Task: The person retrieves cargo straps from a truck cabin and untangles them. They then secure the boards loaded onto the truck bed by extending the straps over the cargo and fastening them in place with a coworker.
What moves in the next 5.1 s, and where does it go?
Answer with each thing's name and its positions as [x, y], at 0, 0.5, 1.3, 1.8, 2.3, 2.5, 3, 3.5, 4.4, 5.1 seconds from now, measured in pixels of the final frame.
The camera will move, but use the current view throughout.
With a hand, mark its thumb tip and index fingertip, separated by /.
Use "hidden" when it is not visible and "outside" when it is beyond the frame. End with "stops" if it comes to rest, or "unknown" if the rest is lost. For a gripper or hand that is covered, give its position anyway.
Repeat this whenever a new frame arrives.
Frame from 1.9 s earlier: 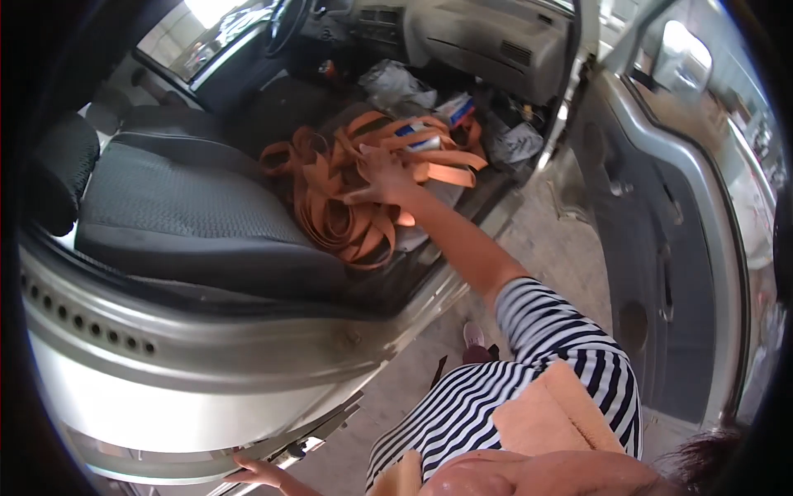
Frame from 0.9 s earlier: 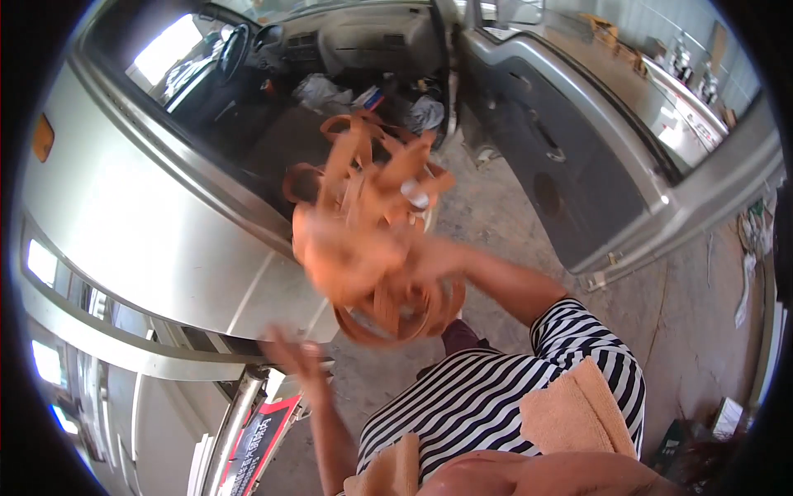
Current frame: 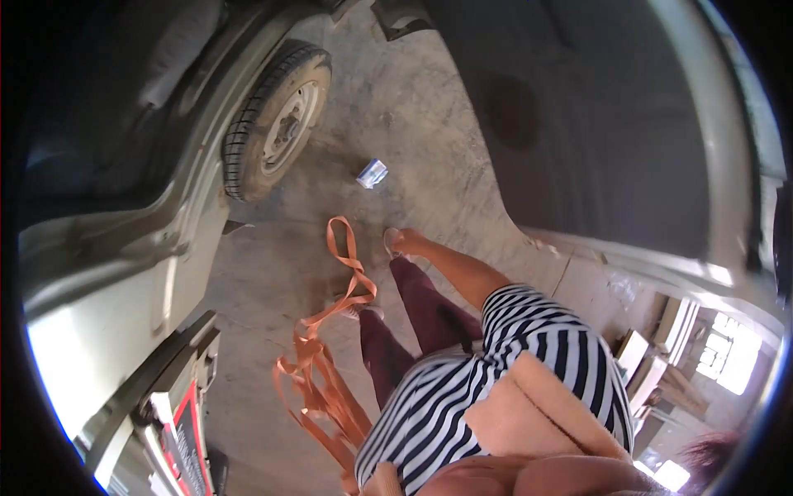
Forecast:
orange cargo strap: [325, 378] [352, 274] [355, 316] [349, 459] [338, 495] outside outside outside outside outside
blue and white tissue pack: [372, 174] [364, 172] [655, 249] [581, 313] outside outside hidden hidden hidden hidden
silver truck door: [607, 124] [607, 124] [587, 55] outside hidden hidden hidden hidden hidden hidden
left hand: [308, 405]/[307, 399] [355, 343]/[355, 345] [279, 398]/[277, 390] [340, 486]/[338, 478] outside/[317, 495] outside outside outside outside outside
right hand: [388, 250]/[394, 246] [373, 177]/[366, 169] [649, 251]/[643, 230] [575, 246]/[553, 202] outside outside outside outside unknown

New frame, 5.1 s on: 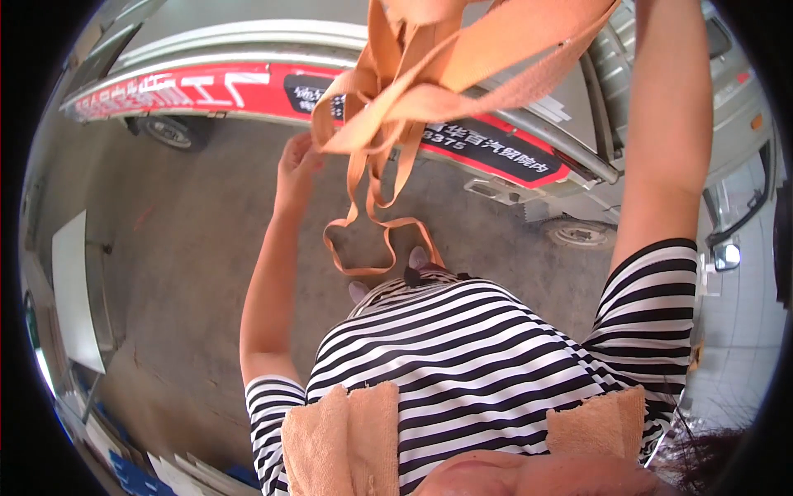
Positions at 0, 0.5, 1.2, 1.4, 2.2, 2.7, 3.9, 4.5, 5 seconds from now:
orange cargo strap: [396, 81] [488, 66] [481, 93] [450, 78] [355, 132] [360, 162] [507, 138] [298, 229] [216, 178]
left hand: [321, 151]/[320, 136] [365, 67]/[372, 59] [452, 92]/[433, 52] [372, 41]/[369, 20] [270, 78]/[263, 73] [114, 134]/[136, 108] [587, 77]/[601, 50] [59, 155]/[60, 181] [84, 97]/[99, 68]

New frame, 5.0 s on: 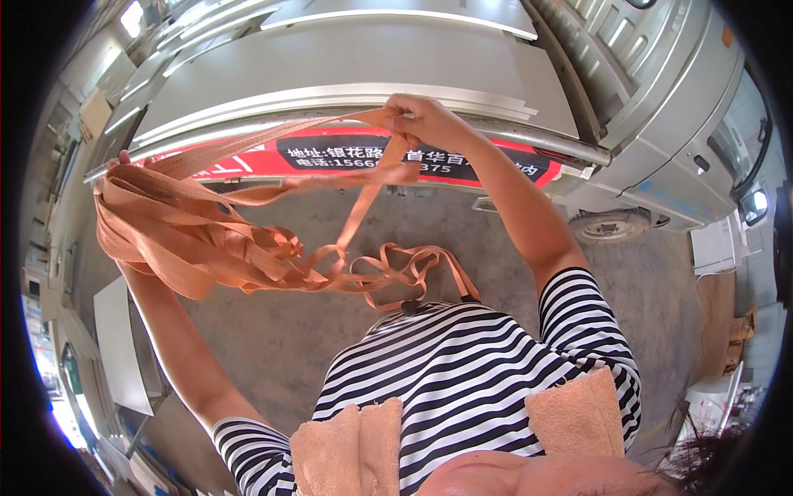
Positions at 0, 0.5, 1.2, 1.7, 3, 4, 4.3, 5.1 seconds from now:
orange cargo strap: [217, 236] [203, 198] [219, 287] [275, 266] [367, 113] [427, 134] [416, 161] [426, 152]
left hand: [110, 185]/[117, 163] [117, 157]/[128, 123] [183, 226]/[179, 184] [262, 265]/[260, 268] [405, 26]/[400, 28] [436, 112]/[446, 124] [420, 156]/[427, 174] [438, 175]/[432, 174]
right hand: [390, 127]/[391, 121] [263, 216]/[260, 199] [150, 27]/[143, 48] unknown

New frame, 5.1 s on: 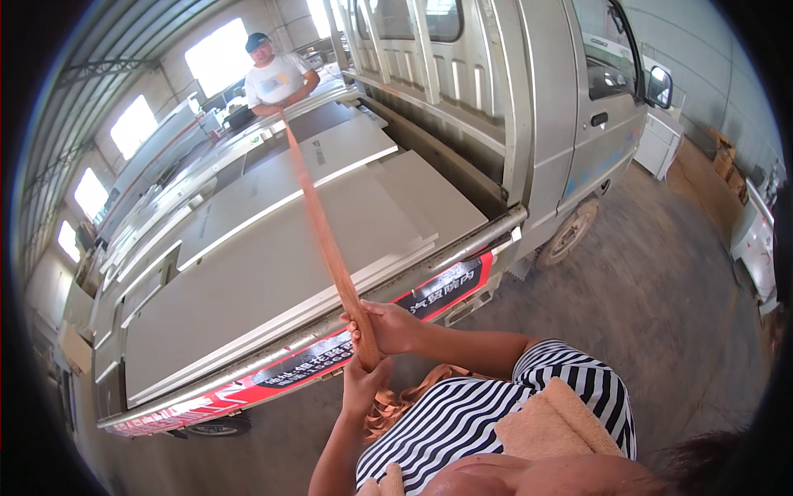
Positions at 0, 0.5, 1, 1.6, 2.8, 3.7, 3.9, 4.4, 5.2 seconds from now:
orange cargo strap: [368, 347] [366, 322] [420, 349] [425, 322] [401, 351] [412, 378] [430, 398] [398, 354] [385, 372]
left hand: [390, 360]/[385, 360] [378, 338]/[367, 331] [431, 381]/[439, 383] [441, 362]/[447, 365] [374, 338]/[382, 341] [406, 366]/[415, 377] [420, 362]/[428, 373] [392, 372]/[398, 384] [377, 367]/[382, 382]
right hand: [360, 303]/[342, 320] [368, 294]/[363, 296] [413, 339]/[406, 344] [431, 321]/[424, 329] [431, 306]/[430, 296] [403, 309]/[404, 322] [409, 298]/[411, 312] [409, 260]/[422, 249] [412, 291]/[404, 299]

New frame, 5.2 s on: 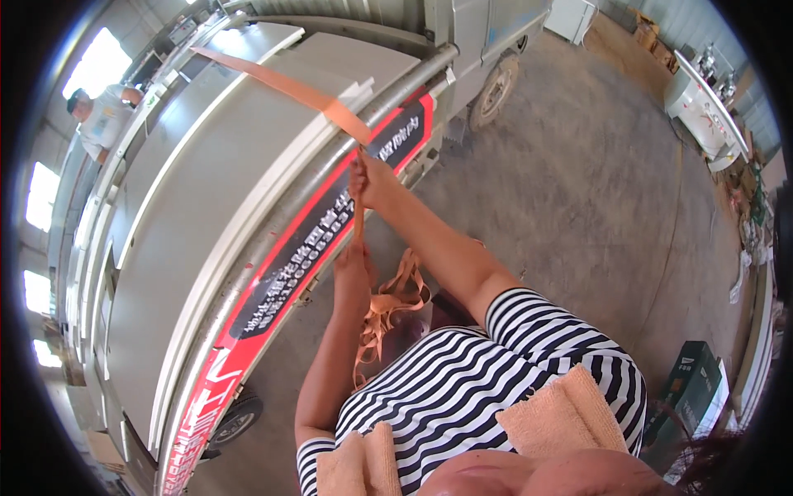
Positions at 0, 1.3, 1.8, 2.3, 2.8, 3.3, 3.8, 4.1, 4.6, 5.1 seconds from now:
orange cargo strap: [365, 248] [384, 234] [408, 182] [390, 176] [348, 140] [367, 324] [377, 341] [378, 348] [373, 173] [356, 147]
left hand: [355, 242]/[367, 257] [367, 151]/[331, 130] [357, 129]/[338, 134] [347, 127]/[339, 140] [347, 129]/[340, 141] [363, 134]/[342, 135] [339, 132]/[327, 123] [344, 134]/[334, 127] [341, 145]/[341, 149] [345, 148]/[343, 150]
right hand: [361, 153]/[356, 163] [349, 178]/[352, 185] [364, 106]/[371, 120] [363, 114]/[357, 114] [366, 120]/[353, 113] [359, 123]/[345, 117] [367, 127]/[337, 129] [365, 128]/[343, 126] [358, 135]/[345, 140] [379, 143]/[380, 147]

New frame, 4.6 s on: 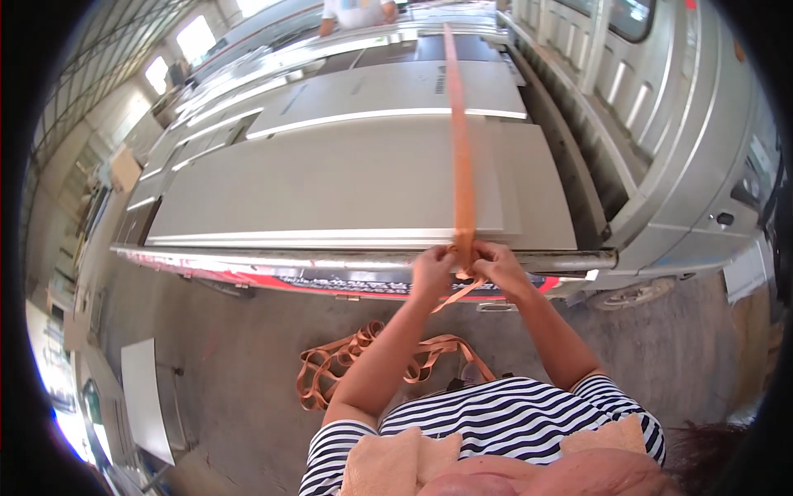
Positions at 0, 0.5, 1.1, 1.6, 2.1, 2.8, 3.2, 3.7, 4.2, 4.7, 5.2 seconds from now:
orange cargo strap: [452, 298] [463, 268] [449, 296] [415, 335] [400, 329] [400, 386] [336, 390] [293, 343] [259, 313] [248, 360] [267, 330]
left hand: [454, 256]/[454, 255] [451, 264]/[450, 263] [423, 275]/[435, 282] [452, 293]/[461, 296] [458, 282]/[463, 274] [477, 303]/[484, 319] [396, 390]/[413, 392] [267, 317]/[270, 315] [246, 270]/[249, 274] [231, 321]/[233, 331] [263, 265]/[263, 243]
right hand: [472, 262]/[463, 253] [482, 281]/[481, 281] [468, 269]/[454, 280] [471, 292]/[477, 290] [467, 284]/[476, 277] [480, 350]/[479, 363] [402, 365]/[398, 377] [289, 301]/[283, 304] [282, 274]/[282, 267] [261, 277]/[257, 287] [278, 278]/[288, 284]

